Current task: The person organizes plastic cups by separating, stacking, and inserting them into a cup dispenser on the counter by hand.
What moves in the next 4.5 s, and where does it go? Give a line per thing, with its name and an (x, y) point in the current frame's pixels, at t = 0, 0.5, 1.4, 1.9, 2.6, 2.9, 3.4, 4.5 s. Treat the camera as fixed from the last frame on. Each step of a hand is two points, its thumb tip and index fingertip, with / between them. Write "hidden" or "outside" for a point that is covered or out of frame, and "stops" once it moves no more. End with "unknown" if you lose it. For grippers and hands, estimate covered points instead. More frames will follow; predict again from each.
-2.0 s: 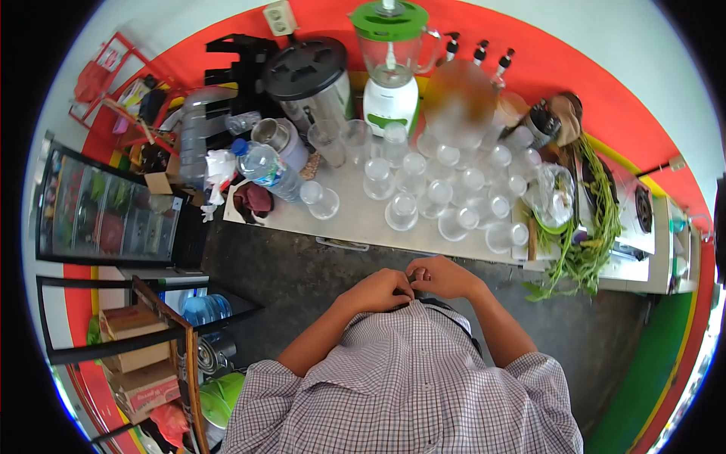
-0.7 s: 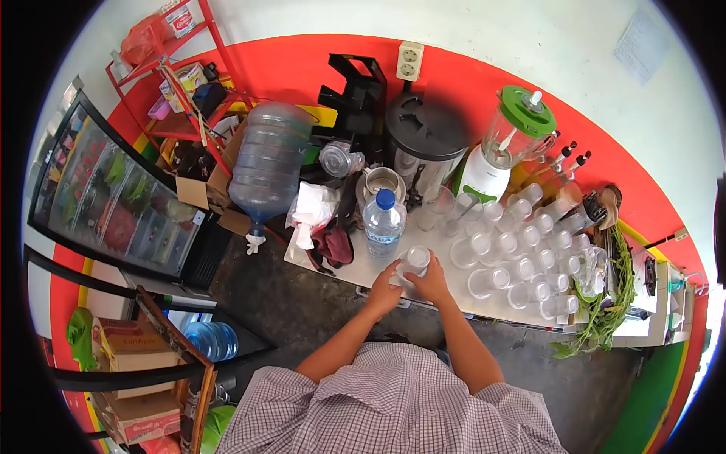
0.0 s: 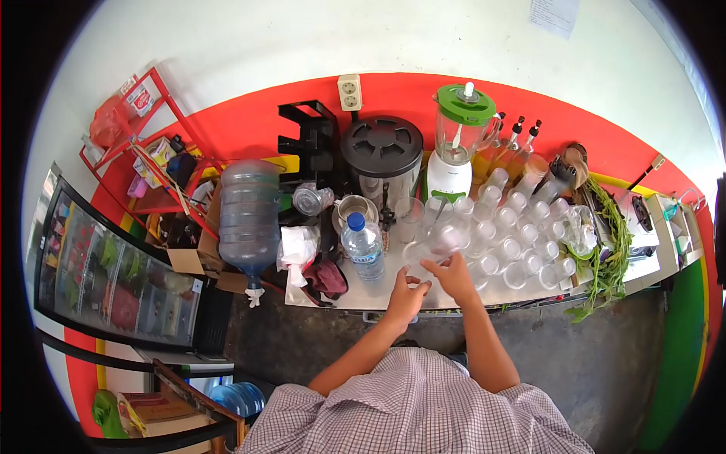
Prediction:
stack of clear plastic cups: (436, 249) (447, 223) (414, 263) (411, 245) (390, 224) (334, 185) (294, 165) (300, 156)
left hand: (429, 283)/(411, 268) (412, 251)/(417, 246) (387, 294)/(392, 288) (366, 268)/(373, 264) (361, 258)/(365, 249) (310, 221)/(309, 215) (284, 195)/(275, 175) (285, 190)/(285, 173)
right hand: (423, 262)/(435, 250) (443, 242)/(444, 215) (426, 257)/(437, 242) (418, 244)/(428, 221) (404, 214)/(407, 208) (353, 191)/(361, 165) (321, 187)/(300, 176) (311, 177)/(303, 157)

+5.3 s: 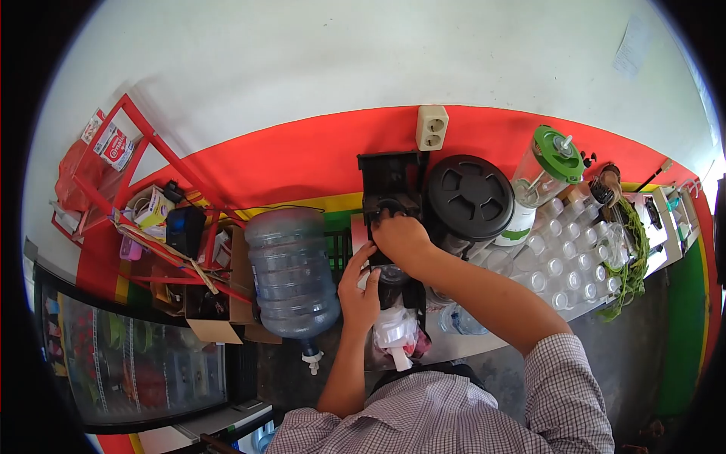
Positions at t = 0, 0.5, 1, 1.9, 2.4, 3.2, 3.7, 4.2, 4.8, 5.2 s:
stack of clear plastic cups: (391, 216) (392, 232) stops
stack of clear plastic cups: hidden hidden (567, 283) (528, 290) (556, 282) (531, 262) (421, 204) (396, 188) (390, 177) (388, 176)
left hand: (376, 270)/(372, 247) (384, 290)/(390, 285) (559, 307)/(567, 307) (519, 315)/(510, 300) (541, 297)/(542, 288) (510, 299)/(521, 285) (401, 229)/(379, 195) (377, 207)/(359, 177) (377, 203)/(372, 178) (379, 205)/(373, 179)
right hand: (390, 240)/(384, 223) (456, 296)/(444, 257) (579, 293)/(579, 266) (529, 301)/(530, 273) (576, 282)/(570, 264) (556, 284)/(544, 244) (461, 248)/(462, 209) (418, 224)/(415, 176) (398, 210)/(385, 180) (398, 212)/(389, 187)

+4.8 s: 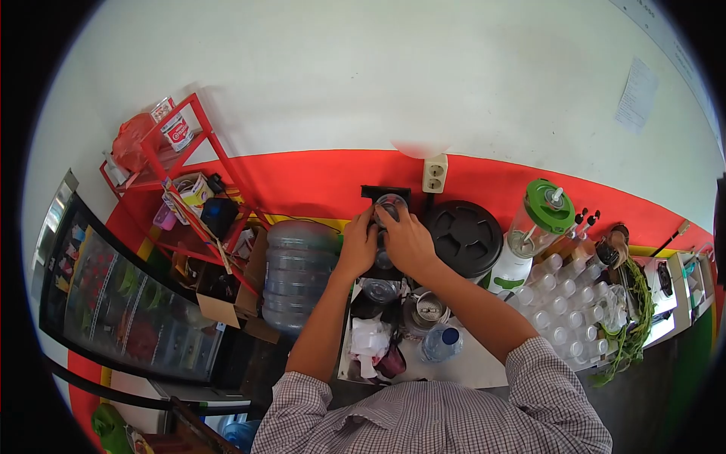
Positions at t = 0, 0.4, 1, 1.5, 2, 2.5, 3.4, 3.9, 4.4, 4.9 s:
stack of clear plastic cups: (591, 349) (591, 349) (591, 349) (591, 349) (591, 349) (591, 349) (591, 349) (589, 351) (605, 355) (618, 352)
left hand: (373, 227)/(374, 206) (375, 228)/(374, 207) (379, 229)/(381, 211) (384, 241)/(380, 219) (455, 332)/(465, 310) (546, 387)/(548, 379) (591, 369)/(591, 348) (586, 370)/(582, 356) (583, 376)/(580, 363) (609, 373)/(608, 363)
right hand: (388, 235)/(380, 208) (388, 236)/(384, 214) (391, 239)/(394, 210) (411, 257)/(419, 218) (527, 333)/(530, 322) (582, 385)/(583, 368) (596, 365)/(611, 352) (591, 357)/(606, 334) (614, 359)/(615, 349) (630, 354)/(624, 340)

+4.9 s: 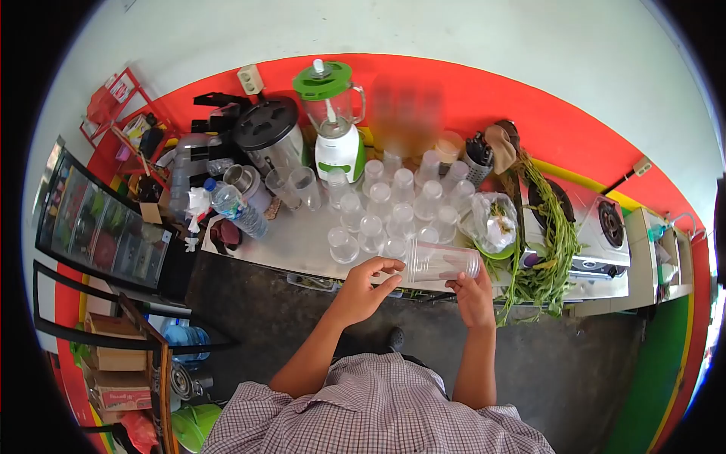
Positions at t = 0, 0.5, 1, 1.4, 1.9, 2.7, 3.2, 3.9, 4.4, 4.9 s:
stack of clear plastic cups: (442, 262) (343, 248) (241, 240) (194, 205) (204, 151) (206, 144) (203, 148) (204, 145) (209, 145) (216, 143)
left hand: (397, 280)/(401, 266) (303, 265)/(307, 252) (212, 264)/(213, 254) (170, 228)/(169, 220) (186, 163)/(186, 156) (199, 151)/(204, 142) (200, 152)/(202, 131) (202, 154)/(203, 132) (207, 154)/(207, 135) (203, 154)/(209, 138)
right hand: (461, 271)/(462, 250) (355, 262)/(364, 237) (255, 246)/(264, 220) (208, 214)/(214, 186) (209, 159)/(214, 138) (190, 156)/(191, 141) (186, 157)/(186, 141) (187, 149)/(191, 138) (193, 143)/(197, 137) (214, 148)/(214, 136)

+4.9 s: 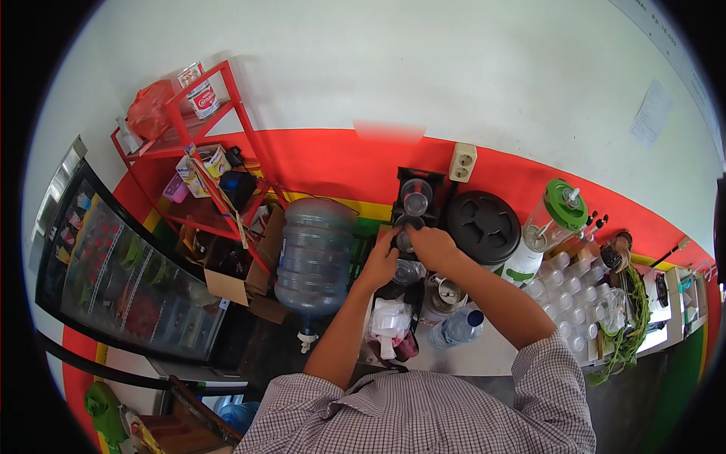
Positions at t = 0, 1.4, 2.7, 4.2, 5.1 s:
stack of clear plastic cups: hidden (540, 344) (538, 347) (588, 351) (569, 362)
left hand: (395, 251)/(399, 228) (457, 367)/(467, 364) (528, 363)/(527, 340) (569, 367)/(574, 327) (559, 375)/(544, 348)
right hand: (418, 248)/(412, 228) (512, 375)/(524, 354) (538, 357)/(552, 329) (596, 350)/(594, 337) (588, 352)/(571, 343)

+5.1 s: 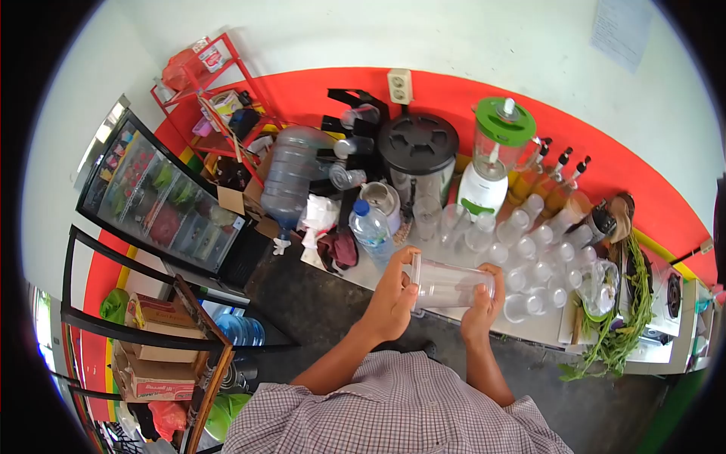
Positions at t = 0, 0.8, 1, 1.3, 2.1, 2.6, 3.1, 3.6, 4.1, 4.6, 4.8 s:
stack of clear plastic cups: (451, 285) (357, 190) (346, 158) (343, 148) (345, 146) (342, 143) (352, 144) stops
left hand: (417, 286)/(416, 252) (314, 209)/(320, 170) (308, 170)/(311, 149) (323, 148)/(328, 138) (330, 148)/(333, 143) (319, 152)/(331, 147) (317, 154)/(329, 146) (317, 161)/(323, 151) (309, 182)/(316, 182) (459, 275)/(470, 275) (482, 293)/(491, 290)
right hand: (483, 283)/(477, 272) (356, 194)/(380, 169) (332, 167)/(352, 138) (321, 155)/(322, 127) (328, 166)/(322, 139) (337, 159)/(331, 136) (343, 157)/(340, 142) (329, 156)/(335, 139) (324, 180)/(334, 153) (504, 281)/(514, 265) (527, 300)/(535, 286)

